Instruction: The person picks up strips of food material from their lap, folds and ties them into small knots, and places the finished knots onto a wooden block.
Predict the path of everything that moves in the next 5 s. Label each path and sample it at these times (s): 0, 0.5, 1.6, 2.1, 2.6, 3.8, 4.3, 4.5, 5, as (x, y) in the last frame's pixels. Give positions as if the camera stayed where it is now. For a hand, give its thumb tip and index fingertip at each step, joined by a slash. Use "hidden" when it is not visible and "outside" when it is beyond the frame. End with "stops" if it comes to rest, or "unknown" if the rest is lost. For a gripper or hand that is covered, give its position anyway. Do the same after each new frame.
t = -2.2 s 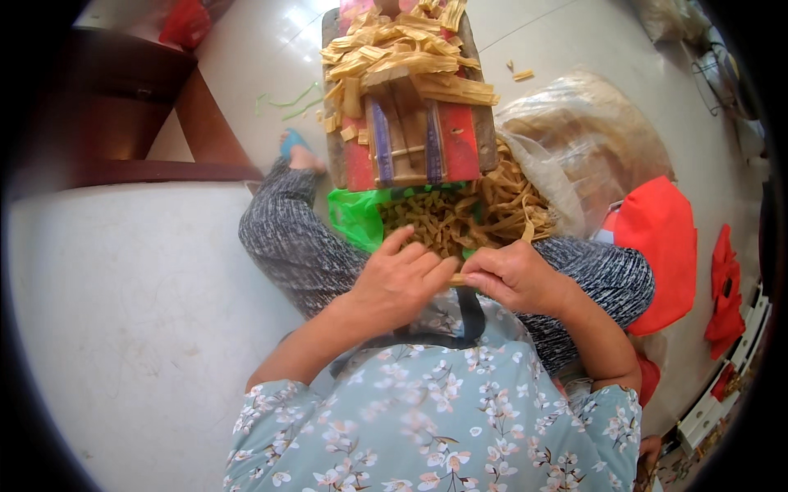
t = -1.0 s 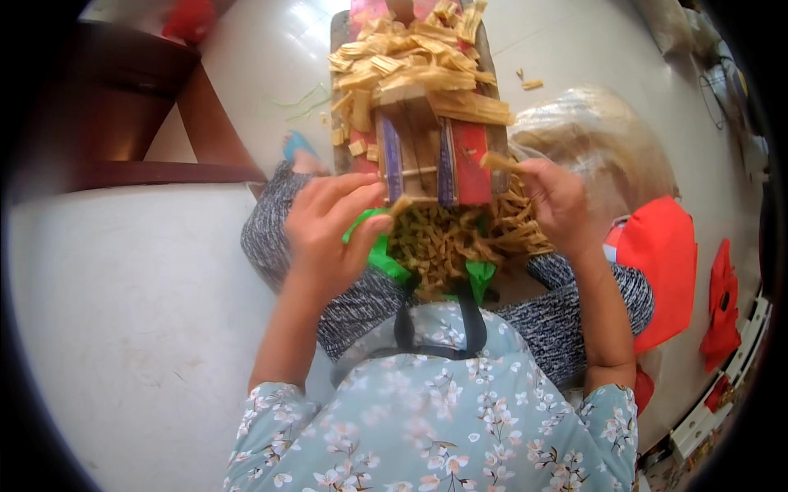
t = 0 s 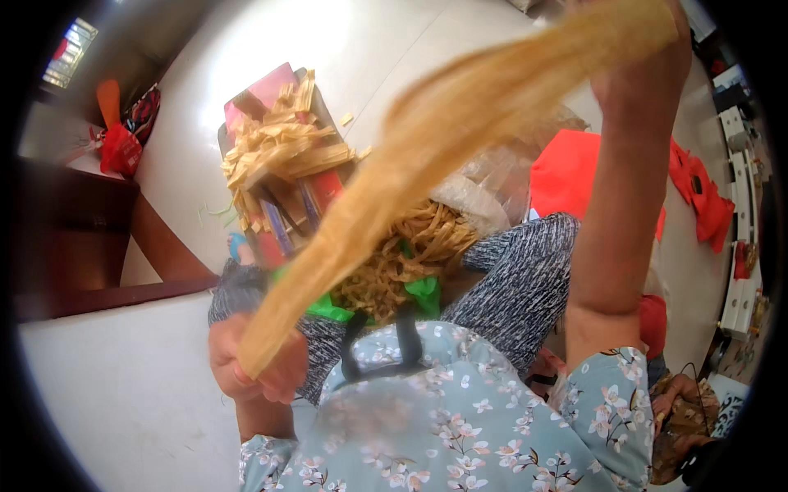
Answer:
long yellow tofu skin strip: (425, 141) (402, 232) (369, 276) (349, 270) (347, 284) (312, 210) (335, 224) (325, 265) (322, 263)
left hand: (230, 366)/(270, 396) (382, 309)/(392, 321) (375, 304)/(366, 299) (321, 279)/(319, 271) (338, 293)/(341, 295) (280, 233)/(279, 225) (271, 252)/(276, 238) (318, 270)/(337, 282) (343, 302)/(322, 287)
right hand: outside (430, 266)/(420, 245) (374, 272)/(375, 279) (360, 267)/(351, 261) (352, 281)/(331, 247) (357, 201)/(349, 196) (368, 208)/(352, 199) (350, 246)/(324, 242) (338, 267)/(343, 276)

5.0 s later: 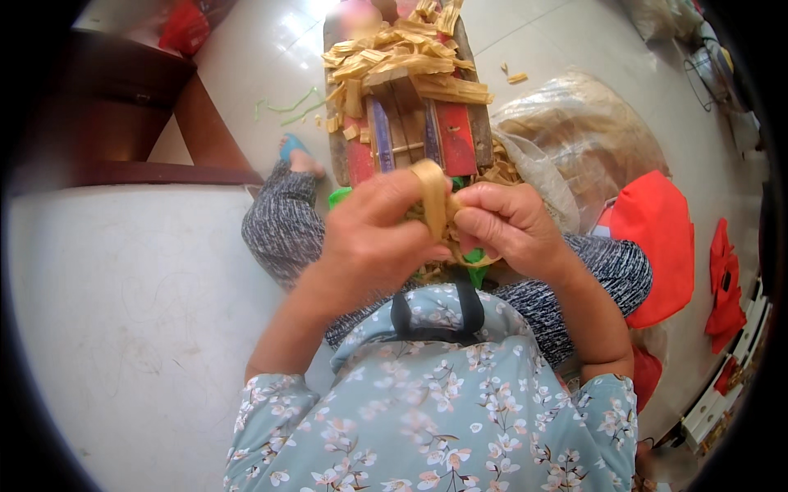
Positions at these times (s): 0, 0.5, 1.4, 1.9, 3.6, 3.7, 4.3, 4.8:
long yellow tofu skin strip: (435, 203) (445, 243) (432, 223) (441, 257) (402, 182) (403, 175) (493, 265) (443, 218)
left hand: (442, 254)/(427, 230) (425, 229)/(433, 214) (397, 204)/(393, 207) (431, 263)/(443, 243) (345, 240)/(365, 251) (362, 245)/(379, 250) (463, 244)/(468, 236) (413, 209)/(419, 205)
right hand: (455, 214)/(450, 225) (462, 231)/(461, 228) (469, 230)/(457, 206) (460, 269)/(462, 265) (474, 207)/(458, 192) (465, 218)/(449, 204) (475, 210)/(472, 228) (451, 221)/(444, 211)

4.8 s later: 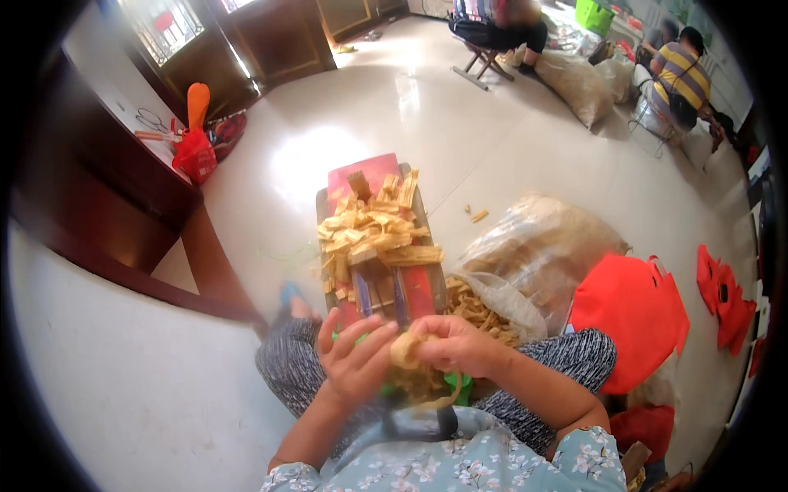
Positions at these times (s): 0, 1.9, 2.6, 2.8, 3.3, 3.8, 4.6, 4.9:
long yellow tofu skin strip: (408, 352) (389, 293) (397, 344) (403, 349) (414, 345) (417, 360) (411, 348) (399, 353)
left hand: (385, 348)/(388, 345) (363, 310)/(362, 303) (381, 340)/(384, 336) (386, 355)/(394, 370) (416, 379)/(411, 363) (404, 355)/(405, 348) (407, 351)/(405, 352) (372, 342)/(371, 345)
right hand: (412, 353)/(408, 347) (427, 303)/(425, 299) (426, 336)/(411, 327) (429, 336)/(416, 324) (421, 354)/(421, 372) (427, 355)/(422, 355) (417, 345)/(409, 331) (422, 347)/(414, 335)

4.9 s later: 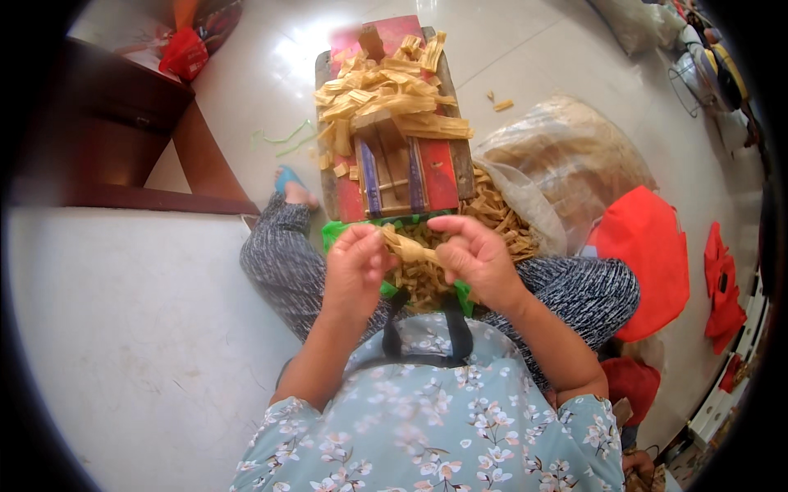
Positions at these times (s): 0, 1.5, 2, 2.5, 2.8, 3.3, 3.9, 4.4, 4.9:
long yellow tofu skin strip: (411, 250) (459, 338) (461, 262) (462, 258) (461, 276) (452, 260) (467, 291) (473, 271) (437, 277)
left hand: (379, 234)/(377, 237) (429, 331)/(433, 323) (435, 254)/(448, 248) (435, 278)/(445, 281) (414, 311)/(417, 314) (456, 300)/(453, 287) (447, 276)/(452, 275) (462, 292)/(452, 281) (394, 257)/(393, 262)
right hand: (440, 244)/(432, 228) (484, 354)/(489, 348) (466, 283)/(477, 268) (495, 273)/(497, 254) (514, 270)/(512, 256) (464, 280)/(461, 284) (470, 294)/(464, 289) (470, 285)/(461, 254) (476, 290)/(467, 264)

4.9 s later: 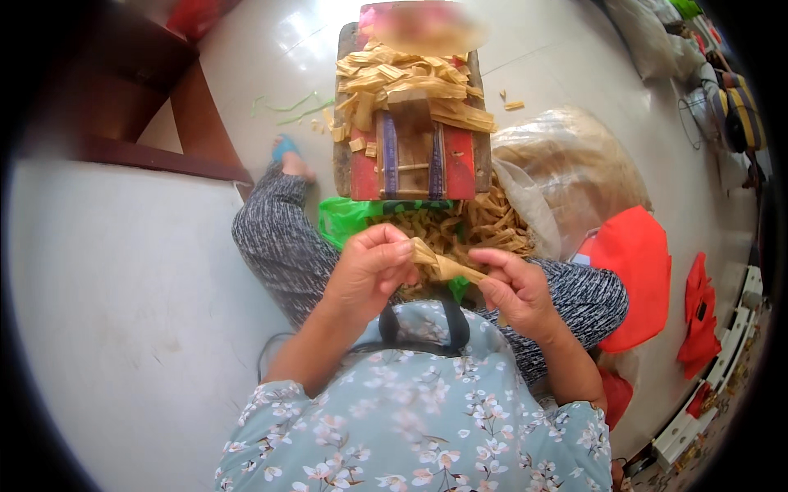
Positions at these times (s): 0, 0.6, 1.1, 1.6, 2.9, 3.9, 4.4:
long yellow tofu skin strip: (446, 267) (449, 284) (423, 170) (468, 162) hidden hidden hidden
left hand: (407, 241)/(404, 247) (431, 292)/(437, 280) (392, 177)/(394, 167) (364, 176)/(367, 168) (394, 246)/(393, 237) (412, 279)/(419, 270) (398, 269)/(408, 245)
right hand: (482, 284)/(475, 256) (469, 292)/(464, 285) (452, 175)/(454, 166) (477, 170)/(480, 164) (429, 227)/(429, 226) (443, 276)/(445, 283) (489, 209)/(490, 206)

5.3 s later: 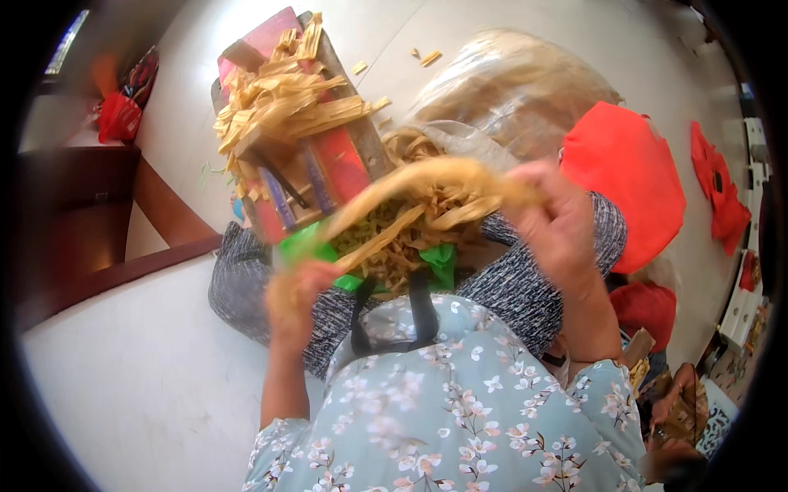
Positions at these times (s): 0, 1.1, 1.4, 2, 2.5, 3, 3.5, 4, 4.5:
long yellow tofu skin strip: (425, 175) (484, 188) (415, 210) (373, 303) (384, 295) (368, 297) (375, 271) (361, 275) (365, 278)
left hand: (320, 285)/(333, 281) (352, 294)/(350, 293) (352, 286)/(358, 294) (317, 392)/(330, 386) (371, 322)/(377, 312) (360, 277)/(343, 270) (369, 289)/(358, 280) (316, 266)/(317, 278) (332, 287)/(322, 270)
right hand: (490, 223)/(481, 202) (555, 140)/(546, 138) (471, 214)/(469, 171) (393, 275)/(372, 257) (393, 316)/(387, 319) (386, 295)/(375, 284) (378, 281)/(354, 240) (400, 280)/(391, 266) (413, 279)/(408, 273)

